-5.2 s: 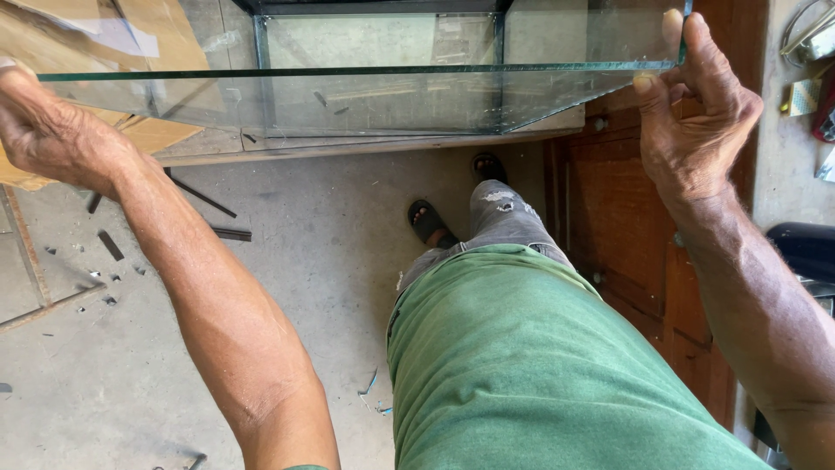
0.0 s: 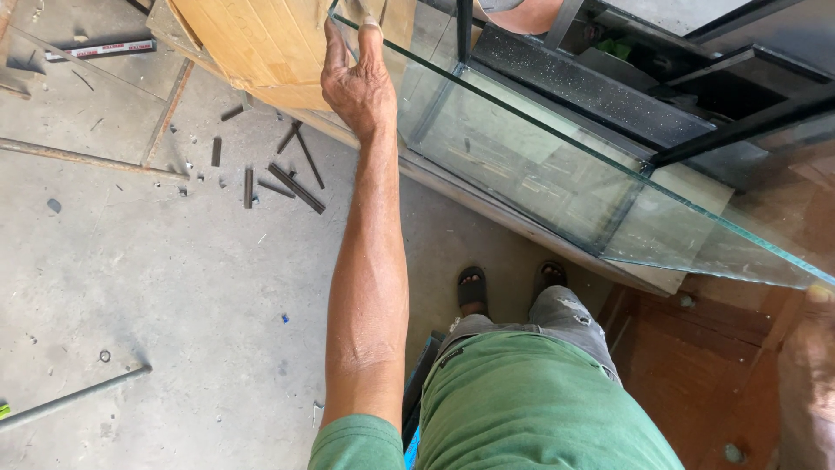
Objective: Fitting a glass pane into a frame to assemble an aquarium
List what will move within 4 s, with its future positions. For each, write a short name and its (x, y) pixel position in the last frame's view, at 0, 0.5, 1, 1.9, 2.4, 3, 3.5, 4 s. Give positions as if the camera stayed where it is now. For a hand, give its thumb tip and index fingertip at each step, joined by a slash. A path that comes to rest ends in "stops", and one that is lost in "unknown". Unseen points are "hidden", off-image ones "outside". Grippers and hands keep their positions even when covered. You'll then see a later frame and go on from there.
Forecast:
clear glass pane: (528, 180) (526, 185) (554, 176) (582, 174) (583, 175) (584, 174) (582, 173) (559, 176)
left hand: (369, 30)/(330, 21) (367, 34)/(328, 25) (367, 30)/(353, 21) (368, 30)/(364, 47) (370, 29)/(368, 43) (372, 29)/(374, 25) (372, 25)/(371, 16) (369, 27)/(328, 21)

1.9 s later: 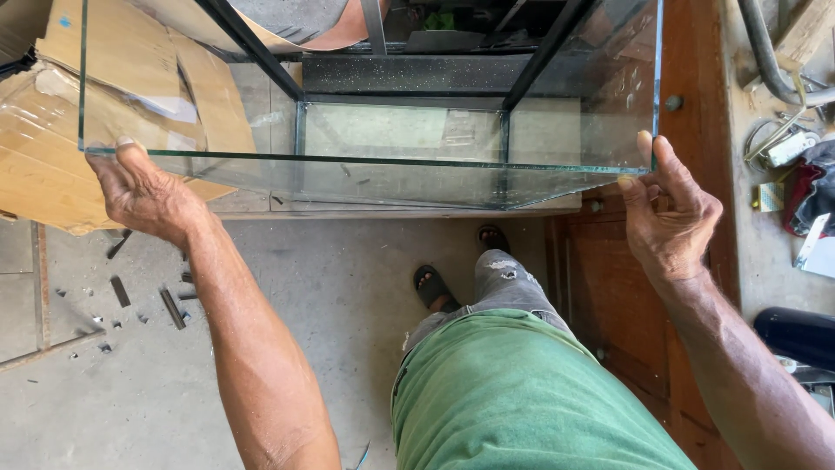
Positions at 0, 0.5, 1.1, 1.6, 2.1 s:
left hand: (124, 150)/(133, 164) (123, 150)/(132, 161) (122, 150)/(126, 143) (121, 146)/(121, 136) (126, 145)/(94, 153)

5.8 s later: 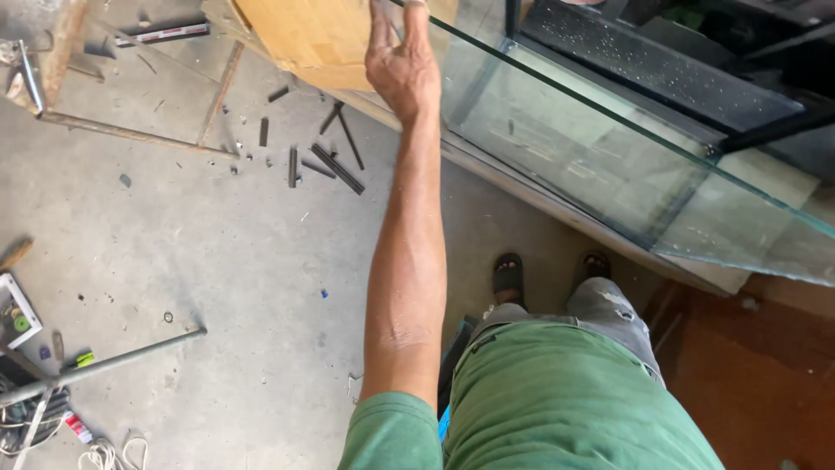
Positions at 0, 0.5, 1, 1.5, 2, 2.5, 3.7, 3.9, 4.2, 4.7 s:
clear glass pane: (574, 163) (570, 157) (639, 145) (720, 164) (740, 171) (751, 163) (751, 159) (745, 167) stops
left hand: (413, 4)/(371, 0) outside outside outside (452, 7)/outside outside/(440, 1) outside/(454, 0) outside outside outside/(430, 0)

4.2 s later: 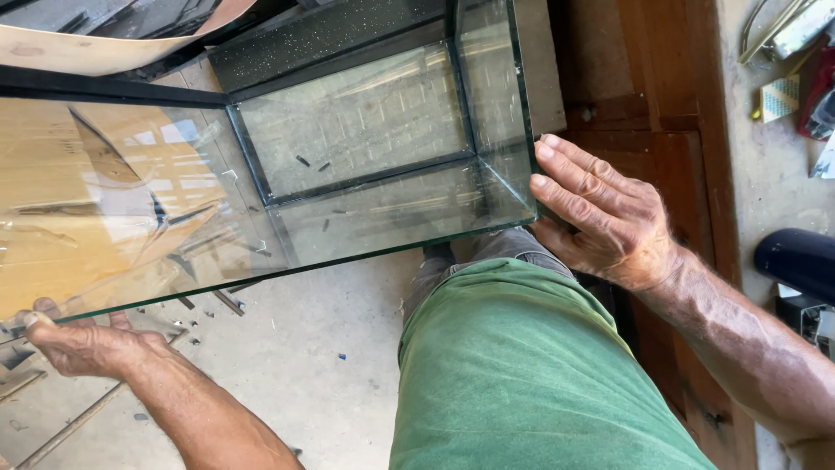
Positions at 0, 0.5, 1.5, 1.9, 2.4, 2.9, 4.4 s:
clear glass pane: (346, 223) (346, 220) (336, 218) (320, 222) (288, 228) (285, 229) (271, 252)
left hand: (34, 321)/(36, 306) (31, 324)/(40, 307) (33, 317)/(45, 297) (33, 319)/(38, 296) (21, 316)/(25, 298) (27, 310)/(19, 304) (21, 317)/(11, 310)
right hand: (533, 215)/(533, 179) (532, 214)/(532, 180) (529, 213)/(533, 179) (532, 201)/(532, 179) (534, 195)/(528, 171) (531, 198)/(529, 174) (534, 207)/(532, 182)

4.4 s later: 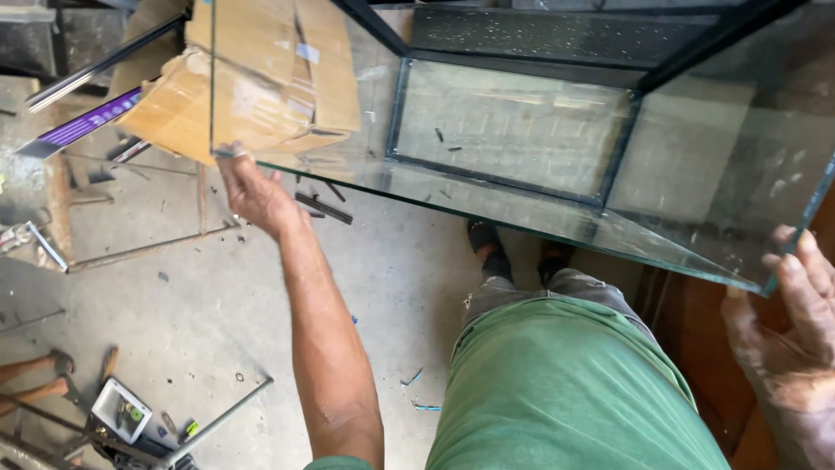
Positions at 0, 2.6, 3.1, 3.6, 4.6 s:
clear glass pane: (478, 204) (461, 190) (463, 189) (462, 188) (476, 193)
left hand: (240, 151)/(227, 142) (254, 148)/(233, 139) (252, 149)/(231, 142) (250, 150)/(229, 142) (243, 147)/(243, 131)

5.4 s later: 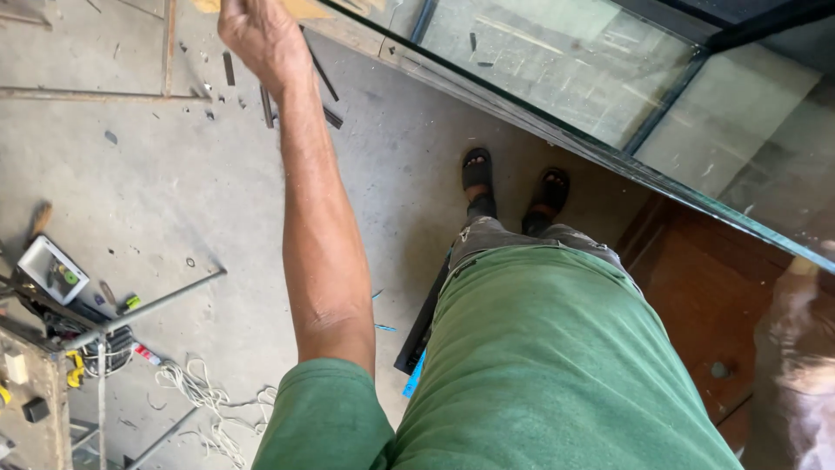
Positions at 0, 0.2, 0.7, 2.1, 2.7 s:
clear glass pane: (511, 104) (509, 100) (559, 97) (615, 123) (616, 120)
right hand: (795, 246)/(775, 270) (808, 248)/(809, 248) (830, 251)/outside (817, 259)/outside (818, 258)/outside

